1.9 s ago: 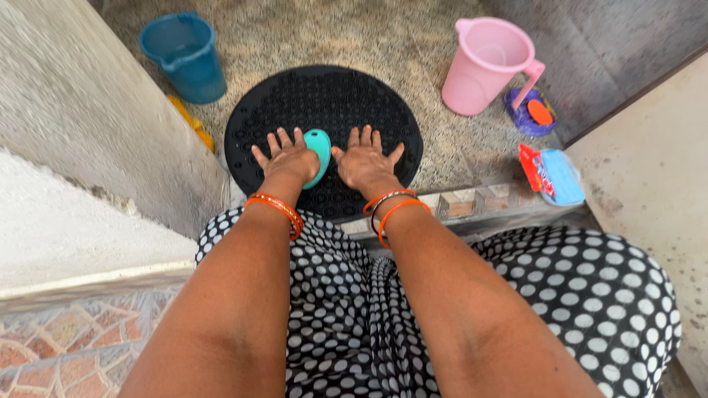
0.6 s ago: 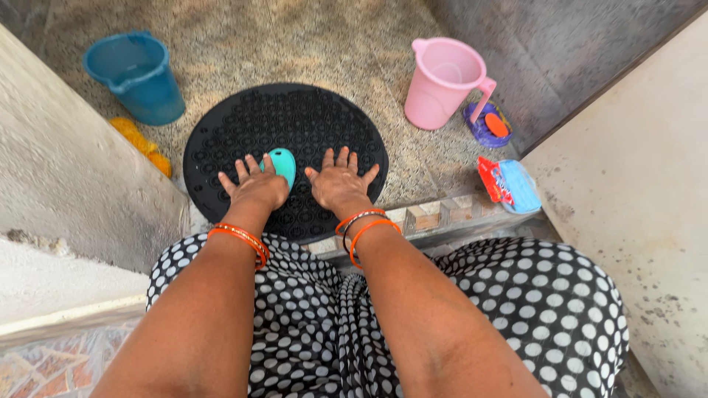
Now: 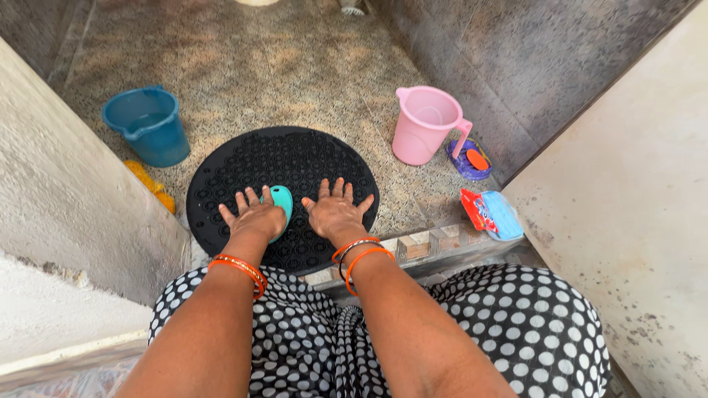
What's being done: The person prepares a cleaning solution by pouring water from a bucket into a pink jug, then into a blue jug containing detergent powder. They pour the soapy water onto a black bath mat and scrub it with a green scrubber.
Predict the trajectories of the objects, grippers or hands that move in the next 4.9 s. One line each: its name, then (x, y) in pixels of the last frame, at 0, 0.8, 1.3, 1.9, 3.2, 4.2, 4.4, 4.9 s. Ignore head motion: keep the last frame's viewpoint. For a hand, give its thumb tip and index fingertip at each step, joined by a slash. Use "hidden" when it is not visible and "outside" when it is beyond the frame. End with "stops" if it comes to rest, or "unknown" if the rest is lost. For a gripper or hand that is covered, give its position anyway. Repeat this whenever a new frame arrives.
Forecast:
left hand: (272, 209)/(263, 186) (276, 206)/(266, 184) (274, 199)/(262, 175) (267, 205)/(254, 184) (279, 207)/(267, 188) (277, 220)/(266, 202) (280, 218)/(268, 200) (285, 219)/(271, 202)
right hand: (307, 199)/(326, 181) (303, 196)/(318, 178) (302, 194)/(321, 176) (318, 195)/(329, 190) (307, 201)/(316, 197) (308, 222)/(320, 215) (305, 231)/(319, 220) unknown

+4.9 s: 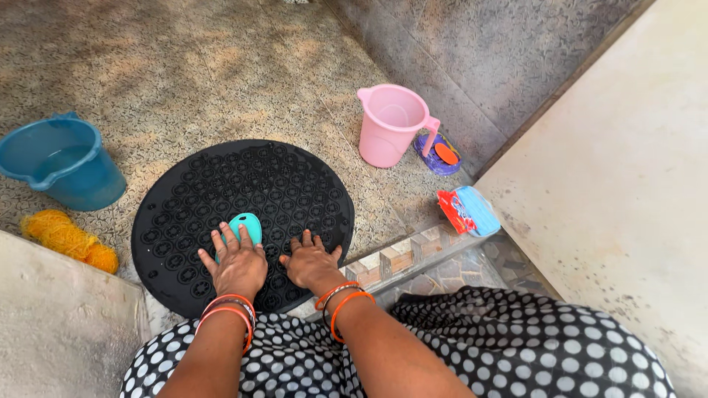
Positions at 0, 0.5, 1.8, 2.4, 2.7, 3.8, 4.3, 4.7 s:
pink plastic jug: (392, 125) (392, 125) (392, 125) (392, 125) (392, 125) (377, 134) stops
blue plastic jug: (64, 164) (64, 164) (64, 164) (64, 164) (64, 164) (93, 160) hidden hidden
left hand: (256, 243)/(238, 225) (260, 241)/(245, 221) (261, 239)/(247, 216) (324, 213)/(313, 187) (361, 201)/(353, 163) (128, 166)/(79, 128) unknown

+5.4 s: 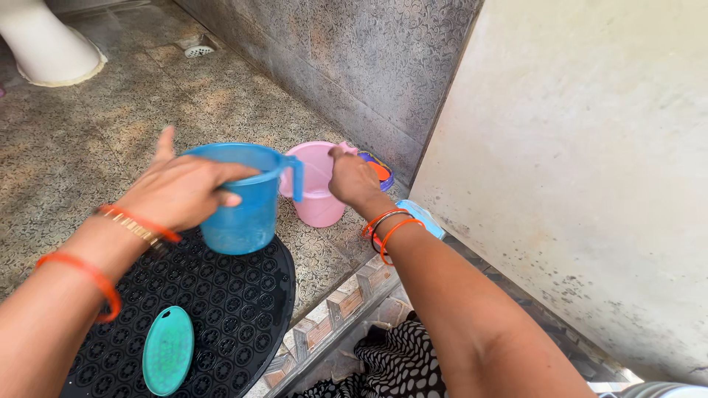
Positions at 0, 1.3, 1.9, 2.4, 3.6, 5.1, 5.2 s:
pink plastic jug: (317, 184) (369, 176) stops
blue plastic jug: (238, 199) (307, 177) (289, 165) (300, 151) (306, 229) (336, 233) (336, 233)
red and white detergent packet: (376, 237) (376, 237) (376, 237) (376, 237) (376, 237) (400, 180) (398, 180)
left hand: (232, 203)/(254, 177) (260, 154)/(270, 124) (269, 137)/(270, 91) (292, 129)/(297, 88) (274, 230)/(273, 239) (318, 206)/(304, 187) (333, 185)/(321, 144)
right hand: (340, 177)/(330, 157) (292, 151)/(297, 150) (289, 139)/(288, 143) (308, 129)/(306, 141) (304, 250)/(298, 236) (412, 171)/(401, 165) (404, 167)/(391, 158)

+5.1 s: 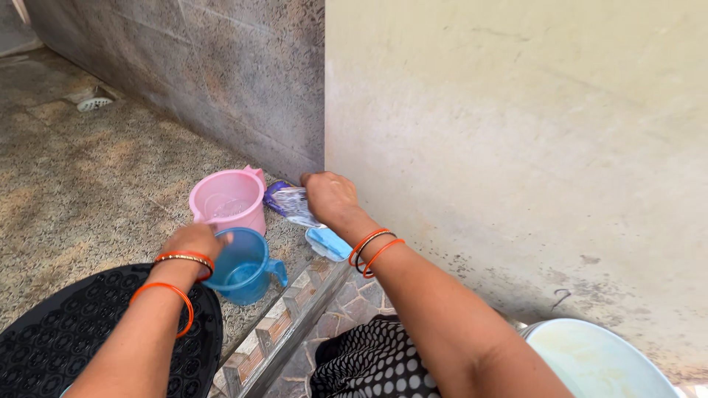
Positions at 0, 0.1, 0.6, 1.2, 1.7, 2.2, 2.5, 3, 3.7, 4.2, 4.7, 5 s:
red and white detergent packet: (294, 205) (287, 207) (270, 198) (232, 192) (248, 199) (232, 215) (232, 216) (237, 209) (239, 203) (240, 197) (238, 190) (234, 192)
left hand: (234, 239)/(220, 224) (241, 218)/(225, 181) (259, 193)/(258, 178) (215, 191)/(219, 186) (199, 218)/(201, 211) (213, 260)/(190, 246) (221, 271)/(210, 267) (218, 270)/(198, 264) (212, 269)/(200, 256) (212, 267)/(206, 258) (211, 269)/(209, 262) (212, 270)/(210, 262)
right hand: (315, 192)/(306, 188) (305, 191)/(293, 184) (289, 195)/(294, 166) (250, 210)/(251, 207) (268, 212)/(270, 207) (255, 228)/(256, 219) (252, 230)/(255, 221) (255, 220)/(259, 210) (257, 215)/(263, 201) (259, 211)/(263, 199) (256, 204)/(260, 195) (252, 204)/(257, 195)

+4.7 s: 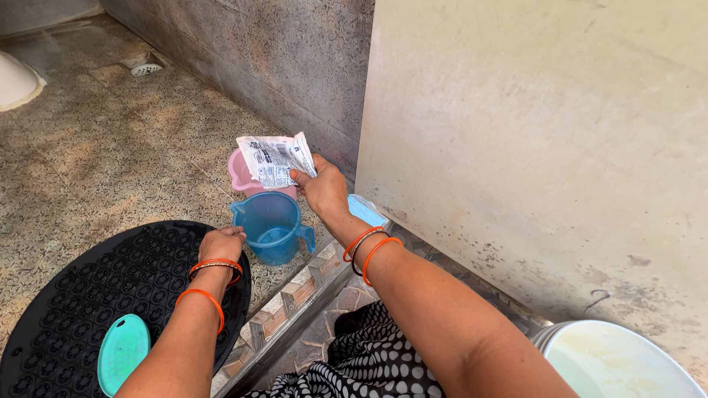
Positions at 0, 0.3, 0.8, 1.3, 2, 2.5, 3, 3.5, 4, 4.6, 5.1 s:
red and white detergent packet: (277, 159) (273, 161) (273, 151) (269, 155) (271, 150) (274, 152) (288, 167) (272, 175) (268, 186) (271, 196) (256, 211)
left hand: (243, 236)/(241, 230) (245, 237)/(242, 230) (246, 238)/(243, 231) (247, 239)/(243, 231) (245, 238)/(243, 231) (245, 236)/(242, 230) (233, 228)/(231, 217) (232, 198)/(227, 164) (236, 200)/(243, 175) (240, 193)/(239, 184) (236, 191)/(235, 183)
right hand: (292, 175)/(296, 167) (288, 175)/(293, 167) (289, 169)/(296, 162) (287, 170)/(294, 162) (287, 167)/(296, 159) (289, 167)/(295, 161) (297, 175)/(298, 174) (287, 180)/(284, 185) (288, 181)/(285, 190) (291, 181)/(289, 202) (289, 209)/(290, 193)

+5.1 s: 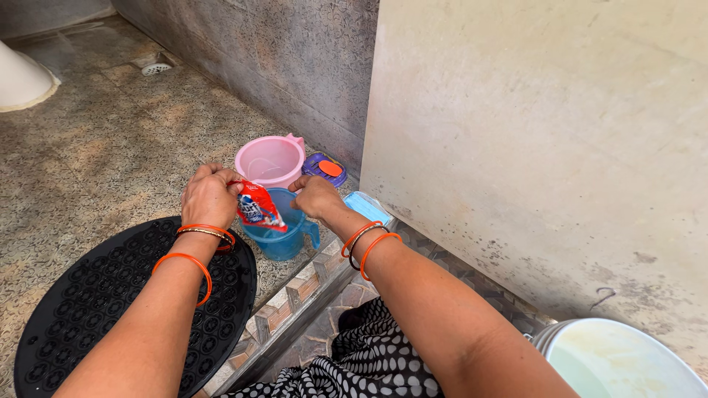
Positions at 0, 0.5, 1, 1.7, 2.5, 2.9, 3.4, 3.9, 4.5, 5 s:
red and white detergent packet: (259, 207) (257, 207) (257, 208) (262, 210) (258, 209) (254, 208) (254, 207) (263, 202) (262, 191) (290, 177)
left hand: (239, 186)/(239, 178) (242, 189)/(238, 179) (244, 190)/(239, 181) (250, 189)/(246, 183) (243, 182)/(238, 180) (237, 178)/(230, 177) (239, 180)/(235, 179) (252, 193)/(232, 172) (246, 224)/(238, 220) (271, 218)/(263, 213)
right hand: (292, 205)/(293, 189) (268, 209)/(278, 196) (268, 209)/(277, 197) (274, 207)/(282, 201) (278, 223)/(286, 211) (281, 217)/(290, 214) (278, 216)/(291, 204) (269, 185)/(277, 180) (274, 172)/(279, 173) (304, 156)/(311, 159)

